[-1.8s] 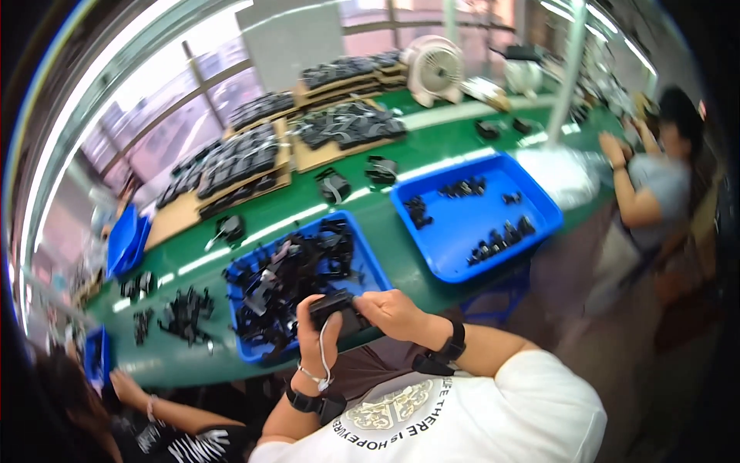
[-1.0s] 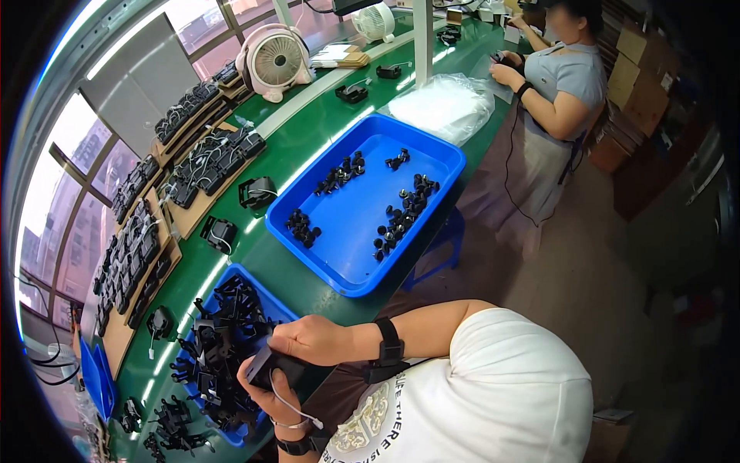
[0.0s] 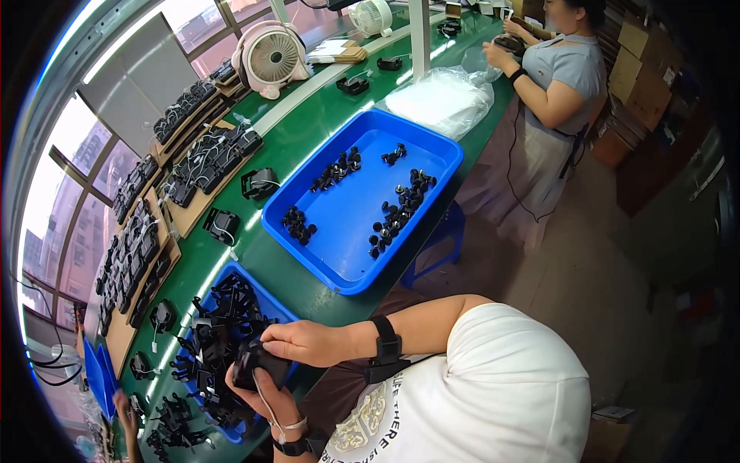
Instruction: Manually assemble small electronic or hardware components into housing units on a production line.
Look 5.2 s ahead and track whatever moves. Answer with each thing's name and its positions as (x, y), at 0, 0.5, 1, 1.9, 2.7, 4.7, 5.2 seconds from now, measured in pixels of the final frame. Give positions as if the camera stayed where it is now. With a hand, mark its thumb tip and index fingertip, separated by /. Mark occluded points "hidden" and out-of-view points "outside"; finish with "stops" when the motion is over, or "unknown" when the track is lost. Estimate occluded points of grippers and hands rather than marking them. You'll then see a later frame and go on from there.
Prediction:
black housing with bracket and white cable: (261, 366) (267, 373) (274, 382) (299, 391) (317, 398) stops
left hand: (256, 373)/(236, 360) (270, 375)/(243, 364) (284, 386)/(254, 381) (308, 393)/(269, 394) (337, 416)/(282, 383) (326, 397)/(305, 393) (327, 396)/(310, 391)
right hand: (266, 346)/(273, 353) (269, 349)/(269, 348) (291, 359)/(285, 363) (295, 365)/(286, 359) (304, 371)/(302, 377) (343, 408)/(303, 372) (340, 410)/(304, 371)

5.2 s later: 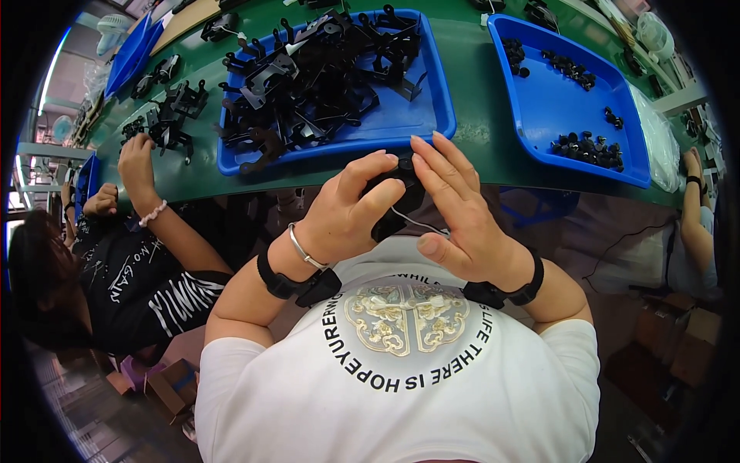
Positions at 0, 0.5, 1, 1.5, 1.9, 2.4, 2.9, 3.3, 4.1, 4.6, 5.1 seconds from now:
black housing with bracket and white cable: (394, 197) (404, 219) (426, 153) (426, 146) (412, 144) (398, 136) outside outside outside stops
left hand: (389, 208)/(403, 186) (380, 265)/(425, 148) (364, 152)/(389, 127) (385, 145)/(406, 123) (368, 130)/(396, 117) (361, 130)/(380, 114) (311, 161)/(318, 105) (183, 191)/(180, 173) (200, 185)/(191, 176) (206, 178)/(192, 169) (224, 157)/(210, 150)
right hand: (417, 239)/(419, 161) (438, 183)/(411, 169) (477, 151)/(447, 120) (473, 149)/(456, 111) (458, 141)/(440, 109) (446, 135)/(428, 102) outside outside outside outside outside

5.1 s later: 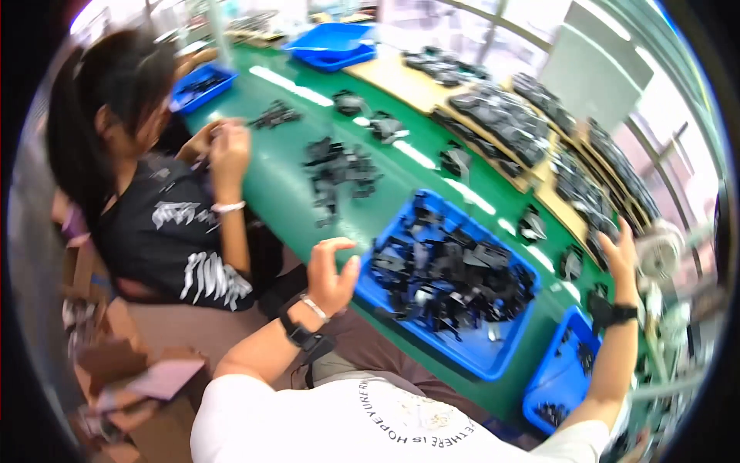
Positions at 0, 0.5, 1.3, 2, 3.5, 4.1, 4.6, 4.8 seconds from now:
black housing with white cable: (604, 243) (502, 350) (424, 358) (422, 355) (447, 375) (460, 379) stops
black metal U-shaped bracket: hidden hidden hidden hidden (509, 406) (478, 417) (475, 404) (487, 397)
left hand: (349, 258)/(346, 244) (432, 382)/(457, 335) (426, 359)/(442, 328) (423, 356)/(439, 325) (451, 367)/(462, 347) (457, 393)/(471, 354) (468, 373)/(469, 352) (475, 362)/(475, 349)
right hand: (600, 235)/(619, 217) (482, 367)/(532, 320) (494, 329)/(514, 323) (484, 298)/(493, 300) (527, 388)/(522, 377) (491, 399)/(498, 393) (489, 379)/(494, 373) (500, 373)/(501, 368)

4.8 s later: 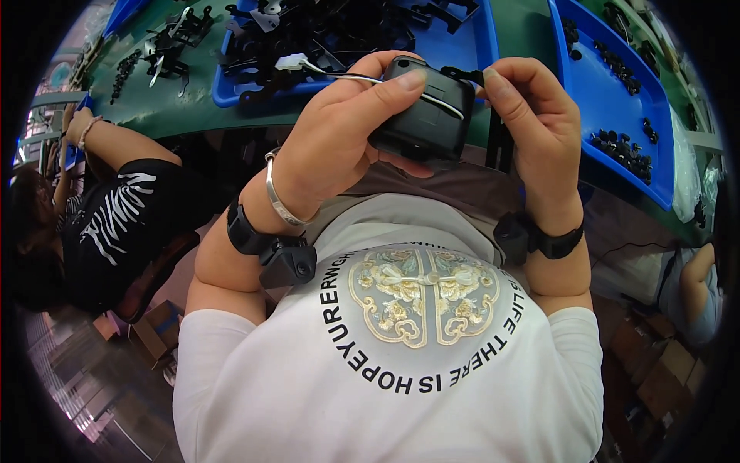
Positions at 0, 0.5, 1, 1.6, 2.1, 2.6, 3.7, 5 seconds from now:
black housing with white cable: (423, 110) (422, 106) (389, 59) (409, 51) (421, 92) (405, 133) (406, 117) (429, 131)
black metal U-shaped bracket: (497, 137) (475, 143) hidden hidden (427, 147) (414, 185) (417, 174) (439, 191)
small black thumb screw: hidden hidden hidden hidden hidden hidden (477, 135) (484, 151)
left hand: (417, 73)/(424, 67) (416, 83)/(417, 67) (376, 46)/(366, 26) (424, 63)/(374, 7) (423, 91)/(402, 32) (405, 150)/(396, 73) (418, 131)/(393, 62) (445, 159)/(417, 77)
right hand: (490, 84)/(488, 77) (482, 76)/(489, 76) (456, 54)/(464, 60) (482, 66)/(492, 77) (584, 117)/(588, 112) (564, 63)/(567, 55) (475, 154)/(490, 118) (501, 142)/(483, 140)

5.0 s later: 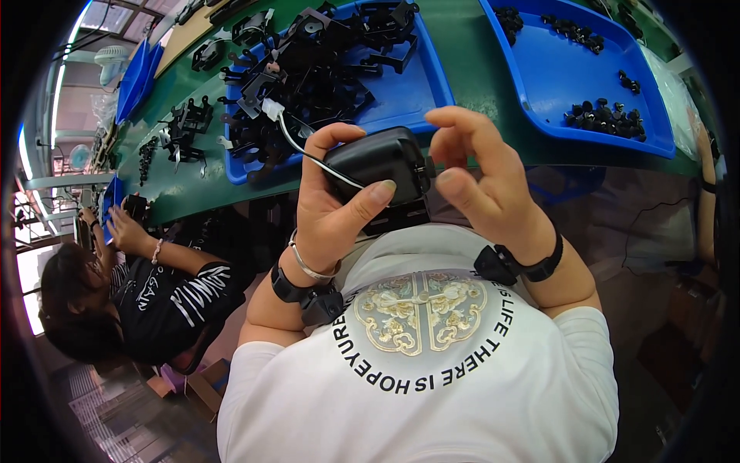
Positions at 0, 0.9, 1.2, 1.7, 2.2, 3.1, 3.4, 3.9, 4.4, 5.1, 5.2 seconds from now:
black housing with white cable: (375, 169) (369, 167) (365, 172) (368, 171) (379, 180) (325, 144) (334, 137) (318, 113) (317, 108) (332, 100) (333, 102)
black metal U-shaped bracket: (398, 216) (392, 208) (389, 211) (394, 210) (401, 217) (364, 168) (375, 162) hidden hidden hidden hidden
small black thumb screw: (429, 169) (416, 161) (409, 165) (416, 163) (396, 147) (363, 123) hidden hidden hidden hidden hidden
left hand: (393, 189)/(354, 128) (385, 184)/(351, 131) (382, 188)/(349, 135) (385, 191)/(351, 137) (388, 192)/(356, 137) (344, 155)/(299, 125) (347, 142)/(304, 116) (328, 114)/(306, 89) (327, 116)/(302, 88) (336, 109)/(311, 85) (338, 108)/(313, 84)
right hand: (431, 158)/(429, 160) (420, 171)/(427, 161) (412, 165)/(420, 161) (432, 168)/(434, 160) (419, 137)/(413, 144) (398, 190)/(383, 103) (396, 194)/(378, 112) (367, 171)/(369, 92) (371, 229)/(355, 124) (359, 174)/(366, 85) (361, 167)/(374, 78)

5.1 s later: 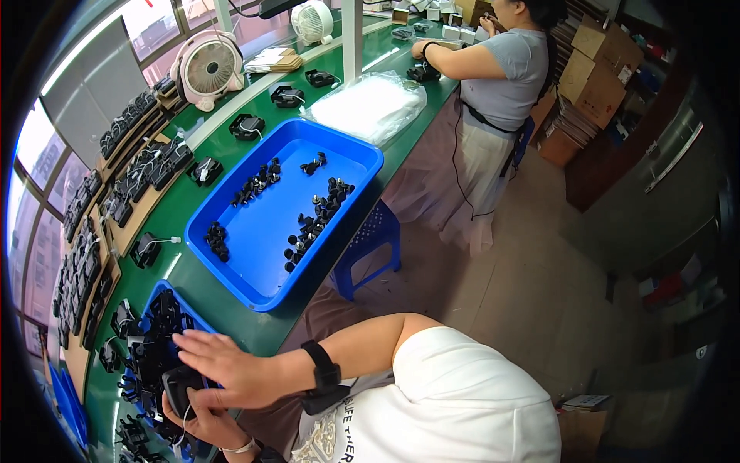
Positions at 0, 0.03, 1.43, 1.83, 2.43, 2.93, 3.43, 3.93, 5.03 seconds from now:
black housing with white cable: (184, 391) (185, 392) (187, 408) (186, 404) (196, 403) (202, 398) (201, 403) (200, 405) (264, 427)
black metal U-shaped bracket: hidden hidden hidden (209, 398) (223, 400) (230, 397) (226, 400) (227, 401) (286, 435)
small black thumb screw: hidden hidden hidden (175, 386) (195, 386) (200, 384) (206, 383) (199, 393) hidden
left hand: (189, 396)/(169, 390) (189, 394)/(169, 389) (197, 401)/(172, 405) (202, 399)/(169, 406) (208, 400)/(178, 402) (212, 396)/(186, 395) (213, 400)/(184, 400) (214, 403)/(185, 404) (269, 434)/(249, 399)
right hand: (220, 425)/(185, 377) (218, 421)/(185, 371) (231, 426)/(193, 380) (224, 420)/(186, 386) (229, 426)/(193, 379) (232, 416)/(200, 370) (241, 422)/(199, 373) (244, 429)/(200, 381) (224, 281)/(218, 271)

